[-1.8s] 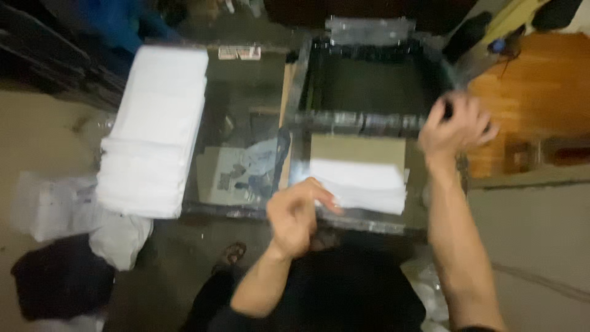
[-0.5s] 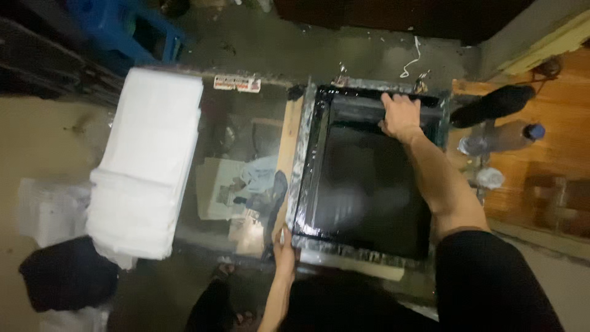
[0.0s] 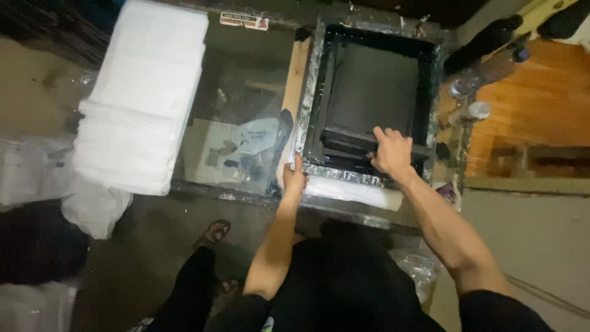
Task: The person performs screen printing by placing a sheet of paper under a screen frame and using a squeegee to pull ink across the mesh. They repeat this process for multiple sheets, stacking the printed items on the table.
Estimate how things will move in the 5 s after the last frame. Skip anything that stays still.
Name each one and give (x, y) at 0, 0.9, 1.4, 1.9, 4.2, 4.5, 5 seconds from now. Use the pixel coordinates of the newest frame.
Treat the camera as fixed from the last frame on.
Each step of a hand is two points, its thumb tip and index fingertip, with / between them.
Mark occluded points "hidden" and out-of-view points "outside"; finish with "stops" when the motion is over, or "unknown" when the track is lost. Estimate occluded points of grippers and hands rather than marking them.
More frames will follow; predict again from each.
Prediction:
screen printing frame: (371, 103) (380, 91) outside hidden outside (428, 45) (372, 84)
black squeegee: (378, 146) (395, 142) outside hidden hidden (471, 41) (375, 143)
translucent sheet: (352, 192) (352, 192) (369, 125) (268, 118) hidden hidden hidden
translucent sheet: hidden hidden hidden (364, 134) (272, 96) (241, 89) (241, 89)
left hand: (298, 155)/(300, 165) (301, 144)/(296, 154) (332, 156)/(327, 154) (216, 145)/(213, 131) (174, 116)/(194, 129) (299, 141)/(291, 129) (317, 159)/(293, 153)
right hand: (373, 159)/(377, 138) (388, 152)/(391, 132) outside unknown

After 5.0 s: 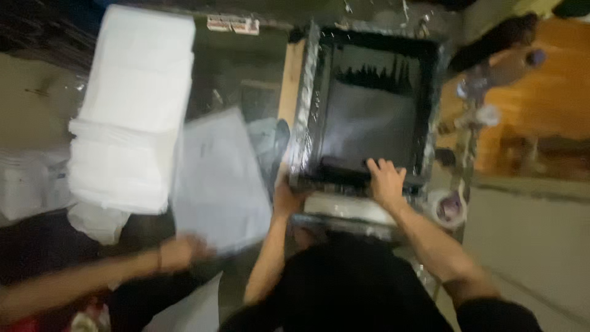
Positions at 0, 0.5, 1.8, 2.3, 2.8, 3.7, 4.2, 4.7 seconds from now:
screen printing frame: (369, 109) (366, 115) hidden (449, 38) (449, 35) (431, 87) (365, 123) (367, 113)
black squeegee: (373, 171) (379, 114) hidden outside outside (488, 27) (373, 173) (384, 83)
translucent sheet: (348, 208) (348, 208) (232, 160) (218, 166) stops
translucent sheet: hidden hidden (364, 154) (364, 154) (363, 156) (362, 166) (352, 211) (352, 211)
left hand: (313, 189)/(290, 180) (313, 190)/(290, 180) (214, 165)/(207, 148) (329, 143)/(311, 148) (323, 142)/(312, 144) (321, 143)/(309, 137) (311, 196)/(293, 184) (310, 189)/(294, 179)
right hand: (372, 181)/(369, 166) (370, 130)/(372, 109) unknown

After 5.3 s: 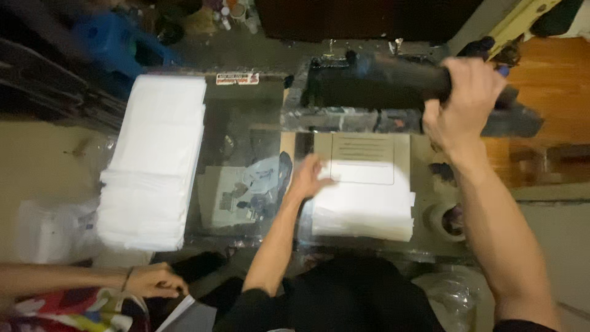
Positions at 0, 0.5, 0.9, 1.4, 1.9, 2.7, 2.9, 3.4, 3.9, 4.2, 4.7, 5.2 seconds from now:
screen printing frame: (396, 97) (419, 25) (388, 118) (360, 141) (364, 139) (361, 130) (359, 132) (400, 64) (396, 85) (394, 94) (363, 126) (362, 121)
black squeegee: (433, 79) (424, 122) (419, 148) (377, 65) (374, 182) (374, 110) (377, 171) (446, 21) (440, 66) (438, 85) (376, 177) (376, 156)
translucent sheet: (362, 184) (334, 154) (239, 142) (239, 142) hidden hidden hidden hidden hidden hidden hidden hidden
translucent sheet: hidden (362, 219) (362, 219) (362, 219) (362, 219) (362, 219) (362, 219) (366, 163) (285, 153) (243, 147) (244, 134) (244, 134)
left hand: (336, 182)/(322, 167) (289, 192)/(281, 189) (304, 203)/(296, 185) (325, 212)/(314, 197) (322, 211)/(309, 200) (319, 203)/(306, 200) (314, 201)/(296, 188) (333, 193)/(328, 185) (251, 187)/(246, 178) (268, 189)/(259, 172) (317, 205)/(301, 202) (319, 197)/(300, 199)
right hand: (432, 97)/(443, 70) outside (412, 154)/(417, 139) (373, 85)/(373, 62) (366, 197)/(367, 176) (372, 115)/(368, 105) (372, 179)/(371, 163) (440, 54)/(454, 15) unknown

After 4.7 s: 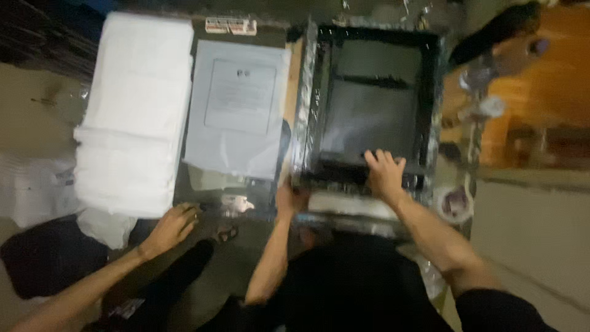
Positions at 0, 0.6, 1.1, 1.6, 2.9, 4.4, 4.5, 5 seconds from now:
screen printing frame: (369, 109) (370, 106) (428, 55) hidden (369, 112) (374, 113) (387, 99) (365, 114)
black squeegee: (376, 164) (379, 143) (493, 2) hidden (377, 151) (406, 156) (436, 104) (381, 154)
translucent sheet: (355, 205) (355, 205) (364, 151) (276, 133) hidden hidden hidden hidden
translucent sheet: hidden hidden hidden (368, 146) (368, 146) (368, 146) (238, 141) (227, 142)
left hand: (313, 190)/(295, 185) (317, 186)/(295, 185) (327, 177)/(322, 169) (225, 166)/(221, 154) (296, 178)/(293, 177) (294, 181)/(279, 165) (262, 184)/(239, 168) (282, 174)/(293, 175)
right hand: (371, 171)/(369, 157) (373, 156)/(371, 131) (474, 44)/outside unknown

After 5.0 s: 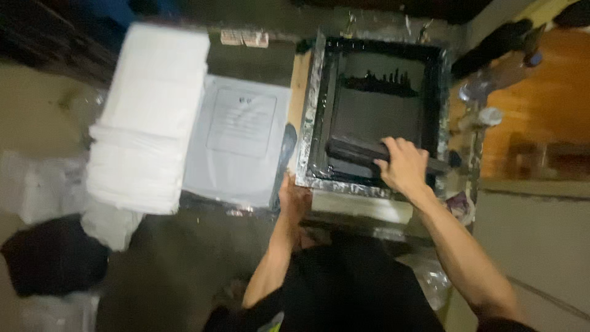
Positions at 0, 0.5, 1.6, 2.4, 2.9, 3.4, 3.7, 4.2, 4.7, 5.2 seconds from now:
screen printing frame: (374, 115) (378, 110) hidden (376, 104) (375, 110) (412, 67) (443, 3) (397, 86) (368, 93) (372, 94)
black squeegee: (389, 155) (389, 72) hidden (381, 123) (381, 122) (453, 62) outside (417, 109) (374, 124) (390, 112)
translucent sheet: (360, 207) (360, 207) (282, 137) (228, 251) hidden hidden hidden hidden hidden hidden
translucent sheet: hidden hidden (359, 165) (359, 165) (359, 165) (359, 165) (366, 124) (212, 129) stops
left hand: (290, 172)/(301, 174) (287, 165)/(289, 170) (242, 160)/(238, 147) (297, 177)/(299, 179) (299, 179)/(304, 178) (323, 171)/(319, 155) (315, 162)/(314, 161) (274, 169)/(260, 145) (291, 153)/(290, 162) (281, 144)/(285, 166)
right hand: (381, 163)/(386, 143) (388, 79)/(387, 69) unknown

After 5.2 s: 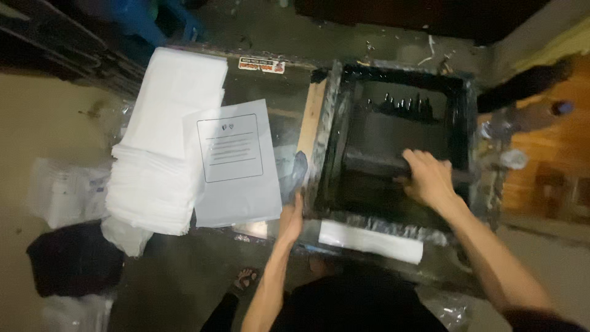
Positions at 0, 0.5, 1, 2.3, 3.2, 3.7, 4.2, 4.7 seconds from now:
screen printing frame: (392, 149) (454, 116) hidden (389, 146) (385, 150) (383, 152) (385, 149) (380, 145)
black squeegee: (410, 168) (522, 63) hidden (415, 191) (408, 172) (405, 163) (404, 120) (386, 206)
translucent sheet: (371, 242) (385, 191) (269, 153) hidden hidden hidden hidden hidden
translucent sheet: hidden hidden (383, 185) (383, 185) (276, 175) (248, 169) stops
left hand: (298, 194)/(301, 214) (348, 212)/(341, 210) (226, 191)/(223, 172) (299, 202)/(305, 207) (234, 191)/(227, 177) (330, 223)/(318, 204) (329, 224)/(318, 203) (327, 220)/(305, 204)
right hand: (401, 178)/(407, 158) (504, 100)/(536, 50) unknown

